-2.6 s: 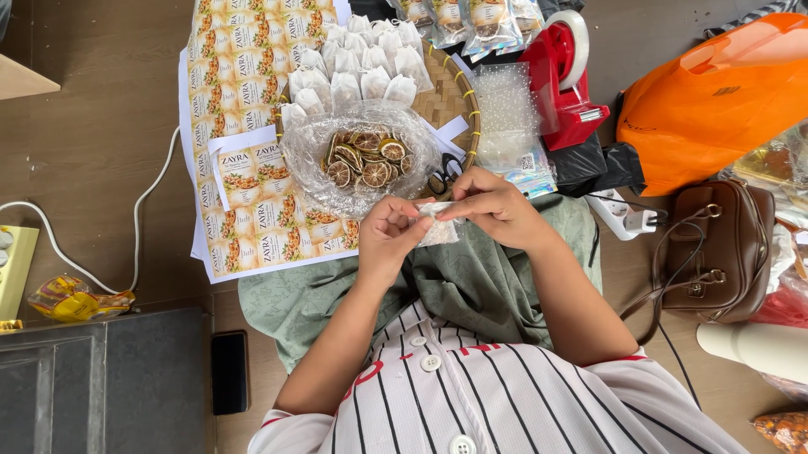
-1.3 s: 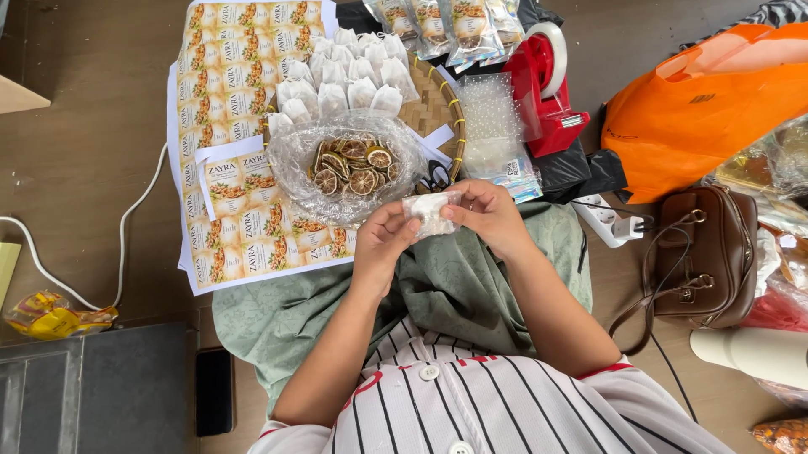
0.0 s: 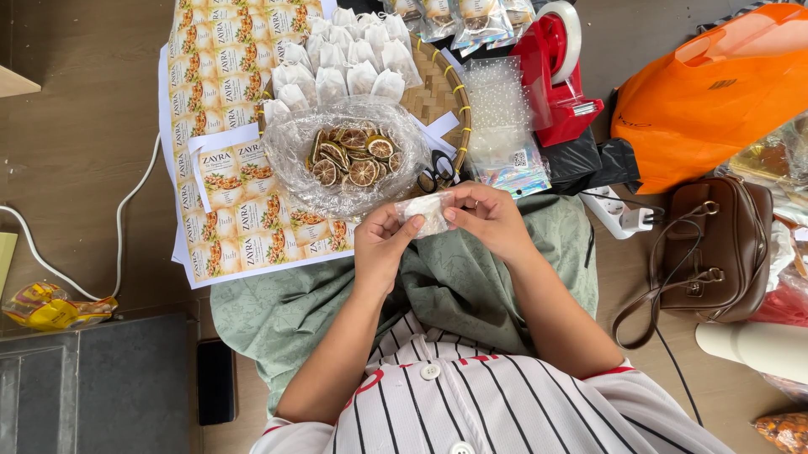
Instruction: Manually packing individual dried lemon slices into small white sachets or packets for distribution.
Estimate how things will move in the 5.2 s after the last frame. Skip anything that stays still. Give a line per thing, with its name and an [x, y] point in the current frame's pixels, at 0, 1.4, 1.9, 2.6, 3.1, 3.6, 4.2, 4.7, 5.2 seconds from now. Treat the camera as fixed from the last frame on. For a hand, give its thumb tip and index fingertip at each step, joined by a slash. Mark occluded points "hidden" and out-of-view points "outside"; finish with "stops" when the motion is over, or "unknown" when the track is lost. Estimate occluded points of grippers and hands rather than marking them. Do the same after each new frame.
left hand: [421, 217]/[415, 209] [411, 215]/[403, 222] [411, 217]/[406, 217] [408, 223]/[403, 215] [406, 226]/[403, 218] [407, 225]/[406, 217] [408, 224]/[409, 219] [406, 224]/[409, 219] [412, 215]/[411, 208]
right hand: [442, 213]/[441, 200] [588, 83]/[592, 94] [604, 78]/[607, 97] [590, 113]/[585, 119] [589, 111]/[585, 122] [588, 111]/[585, 120] [587, 112]/[589, 120] [580, 136]/[582, 140] [478, 198]/[484, 195]

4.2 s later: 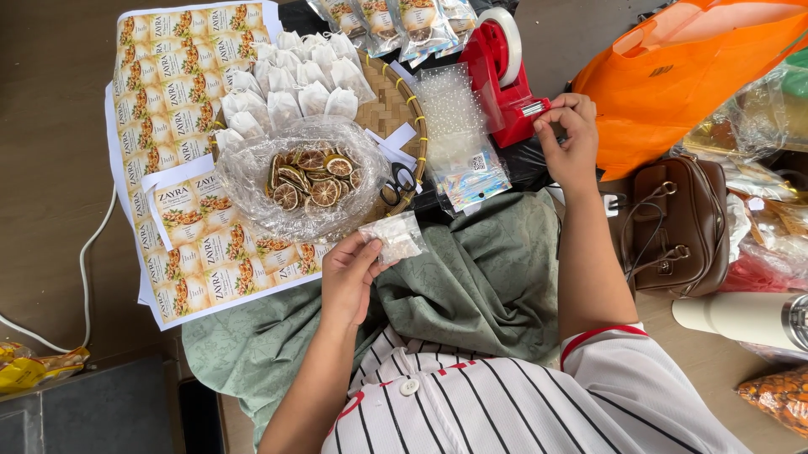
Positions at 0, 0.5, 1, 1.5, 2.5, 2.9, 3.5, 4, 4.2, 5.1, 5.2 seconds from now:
filled clear packet with tea bag and lemon slice: [393, 238] [394, 238] [396, 229] [383, 233] [380, 234] [377, 229] [377, 230] [378, 229] [380, 227] [389, 220] [394, 212]
left hand: [375, 244]/[377, 239] [374, 245]/[377, 239] [378, 236]/[377, 228] [374, 237]/[374, 230] [374, 238]/[373, 228] [365, 234]/[364, 224] [361, 237]/[359, 227] [360, 237]/[360, 227] [362, 235]/[361, 226] [386, 260]/[377, 219] [394, 259]/[383, 217]
right hand: [537, 117]/[540, 124] [533, 140]/[536, 144] [437, 216]/[442, 213] [392, 236]/[408, 235] [394, 235]/[409, 235] [383, 231]/[396, 221] [401, 229]/[401, 231] [400, 225]/[405, 224] [406, 220]/[409, 217] [394, 249]/[398, 215] [403, 230]/[400, 216]

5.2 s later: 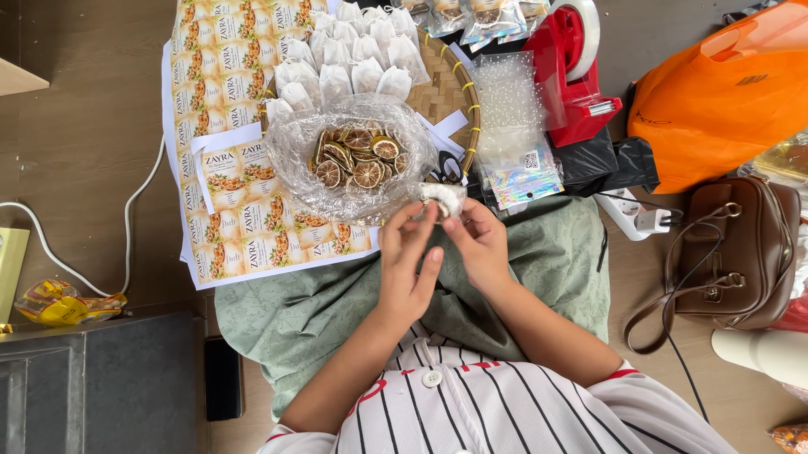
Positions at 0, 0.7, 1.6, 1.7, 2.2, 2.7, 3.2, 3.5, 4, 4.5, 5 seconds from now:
filled clear packet with tea bag and lemon slice: [441, 199] [427, 215] [447, 98] [438, 102] stops
clear dotted plastic sachet: hidden hidden hidden hidden hidden [500, 90] [518, 95] [511, 107] [519, 158] [541, 167] [613, 138]
spare clear dotted plastic sachets: hidden hidden hidden hidden hidden hidden [501, 118] [495, 129] [502, 164] [509, 167] [517, 120]
left hand: [436, 248]/[431, 204] [407, 222]/[401, 214] [254, 175]/[237, 154] [257, 179]/[241, 156] [264, 175]/[258, 153] [267, 172]/[262, 157] [267, 178]/[258, 154] [266, 178]/[256, 159] [291, 188]/[287, 170] [476, 149]/[497, 137] [513, 92]/[519, 87]
right hand: [445, 219]/[443, 204] [444, 223]/[438, 209] [455, 111]/[471, 91] [449, 111]/[461, 88] [519, 100]/[504, 76] [515, 109]/[507, 89] [527, 95]/[526, 85] [516, 111]/[530, 85] [529, 152]/[524, 152] [543, 164]/[545, 166] [614, 140]/[628, 136]

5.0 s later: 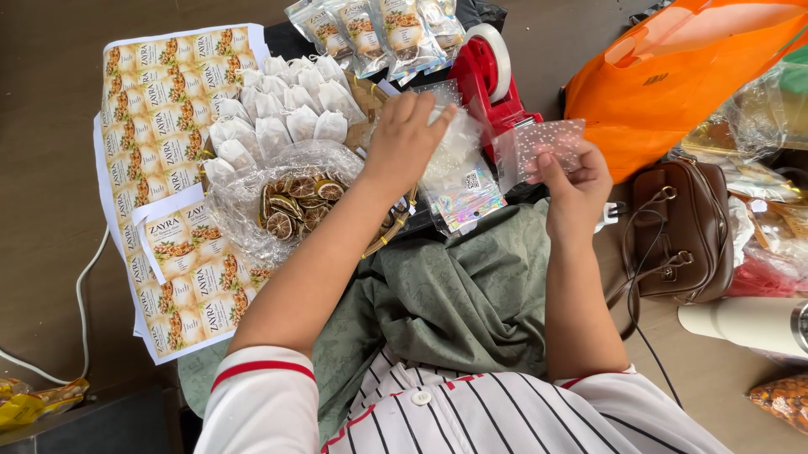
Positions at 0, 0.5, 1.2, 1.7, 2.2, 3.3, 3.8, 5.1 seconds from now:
clear dotted plastic sachet: [540, 150] [487, 163] [393, 204] [361, 235] [361, 237] [352, 250] [349, 248] [340, 244]
spare clear dotted plastic sachets: [452, 145] [449, 149] [438, 134] stops
left hand: [443, 119]/[448, 114] [422, 166]/[449, 133] [372, 229]/[370, 219] [358, 248]/[356, 235] [369, 255]/[361, 242] [369, 262]/[344, 225] [359, 265]/[336, 224] [364, 265]/[325, 220]
right hand: [542, 152]/[554, 147] [487, 167]/[502, 152] [404, 210]/[422, 167] [368, 242]/[365, 228] [379, 233]/[363, 236] [384, 246]/[359, 247] [376, 240]/[349, 246] [352, 236]/[341, 235]

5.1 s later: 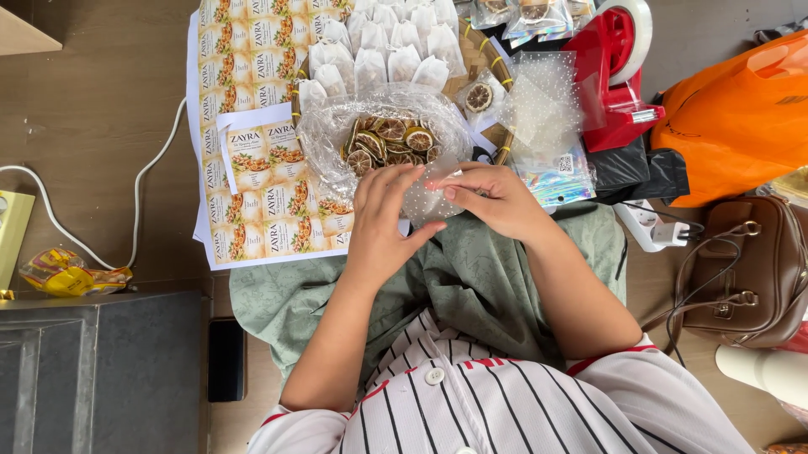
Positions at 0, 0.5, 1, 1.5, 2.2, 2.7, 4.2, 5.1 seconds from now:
clear dotted plastic sachet: [429, 195] [410, 184] [355, 182] [337, 186] [406, 173] [412, 170] [423, 171] [397, 157]
white tea bag: [312, 95] [312, 95] [312, 95] [307, 87] [446, 152] [452, 152] [420, 173] [395, 164]
left hand: [444, 223]/[422, 168] [422, 208]/[398, 162] [371, 204]/[328, 171] [357, 206]/[311, 174] [414, 190]/[386, 148] [421, 192]/[396, 145] [428, 192]/[400, 143] [397, 175]/[376, 145]
right hand: [445, 190]/[434, 186] [430, 187]/[424, 187] [330, 71]/[324, 77] [317, 91]/[313, 71] [459, 156]/[478, 143] [474, 156]/[489, 144] [463, 162]/[449, 159] [431, 149]/[425, 126]

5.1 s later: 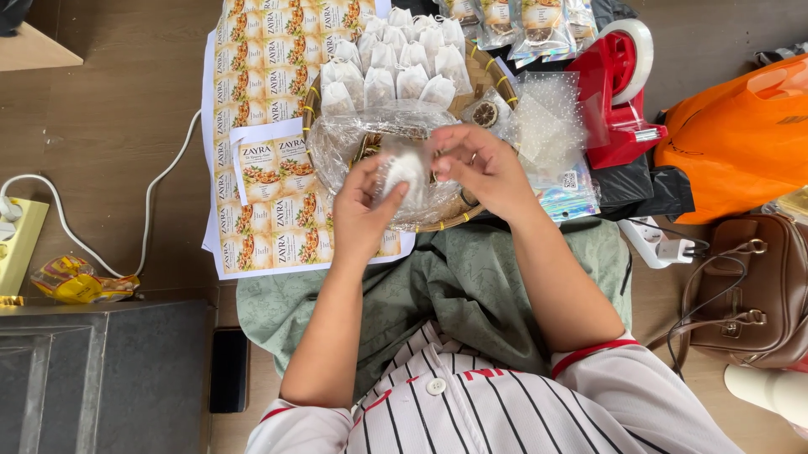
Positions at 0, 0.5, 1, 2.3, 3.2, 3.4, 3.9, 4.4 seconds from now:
clear dotted plastic sachet: [404, 170] [337, 156] [312, 157] [346, 167] [410, 169] [415, 170] [421, 175] [425, 177]
white tea bag: [403, 177] [339, 161] [320, 162] [349, 171] [397, 181] [399, 182] stops
dried lemon slice: hidden [425, 155] [416, 153] [432, 145] [428, 162] [427, 170] [425, 175] [427, 178]
left hand: [404, 188]/[384, 158] [341, 172]/[302, 156] [310, 179]/[274, 168] [346, 184]/[304, 158] [407, 188]/[402, 154] [409, 184]/[406, 149] [414, 202]/[403, 159] [407, 204]/[390, 162]
right hand: [438, 163]/[432, 141] [443, 160]/[431, 143] [426, 160]/[423, 149] [446, 148]/[451, 127] [439, 151]/[437, 140] [433, 158]/[434, 147] [433, 171]/[428, 156] [467, 149]/[436, 153]

